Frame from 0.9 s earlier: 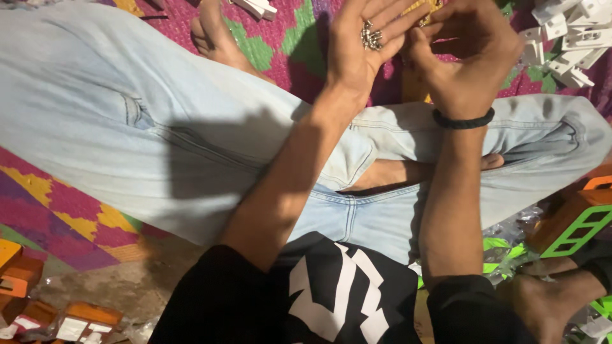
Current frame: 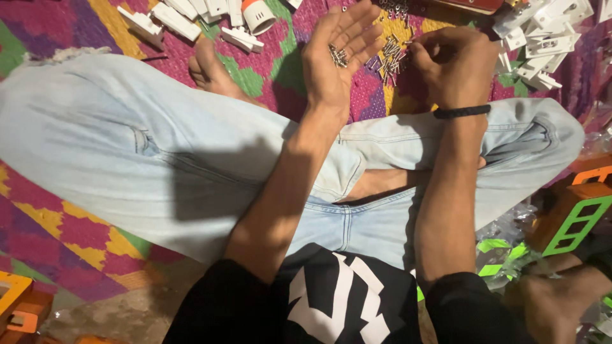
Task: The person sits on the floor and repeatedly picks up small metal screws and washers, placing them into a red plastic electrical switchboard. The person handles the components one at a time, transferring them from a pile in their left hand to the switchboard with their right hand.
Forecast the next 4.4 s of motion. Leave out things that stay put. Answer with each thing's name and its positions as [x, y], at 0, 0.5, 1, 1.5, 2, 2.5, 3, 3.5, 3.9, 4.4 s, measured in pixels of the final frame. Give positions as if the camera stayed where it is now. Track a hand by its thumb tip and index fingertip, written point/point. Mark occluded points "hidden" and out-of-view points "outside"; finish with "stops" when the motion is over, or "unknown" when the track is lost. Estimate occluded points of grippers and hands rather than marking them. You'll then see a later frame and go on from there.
handful of small metal screws: [338, 56] [340, 55] [338, 53] [338, 53] [338, 52] [335, 54] [343, 68] [345, 66] [344, 65] [340, 59]
small metal screw: [408, 43] [397, 40] [398, 41] [391, 31] [389, 35] [385, 33] hidden hidden hidden hidden
left hand: [330, 12]/[363, 5] [333, 12]/[366, 5] [332, 10]/[366, 2] [376, 31]/[383, 21] [379, 34]/[377, 25] [373, 35]/[376, 26] [326, 15]/[364, 24] [328, 14]/[360, 22] [328, 13]/[358, 21] [309, 6]/[361, 12]
right hand: [420, 48]/[424, 39] [404, 46]/[411, 38] [409, 48]/[410, 38] [403, 33]/[427, 13] [395, 38]/[433, 17] [389, 39]/[435, 7] [401, 28]/outside [386, 33]/[422, 8] [392, 26]/[421, 10] [401, 46]/[418, 26]

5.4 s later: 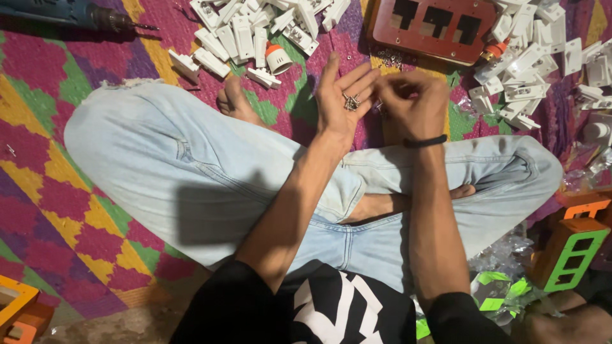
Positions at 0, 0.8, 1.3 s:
left hand: [328, 59]/[357, 62] [331, 58]/[368, 63] [346, 59]/[382, 70]
right hand: [386, 81]/[388, 75] [389, 99]/[394, 85] [370, 105]/[372, 93]

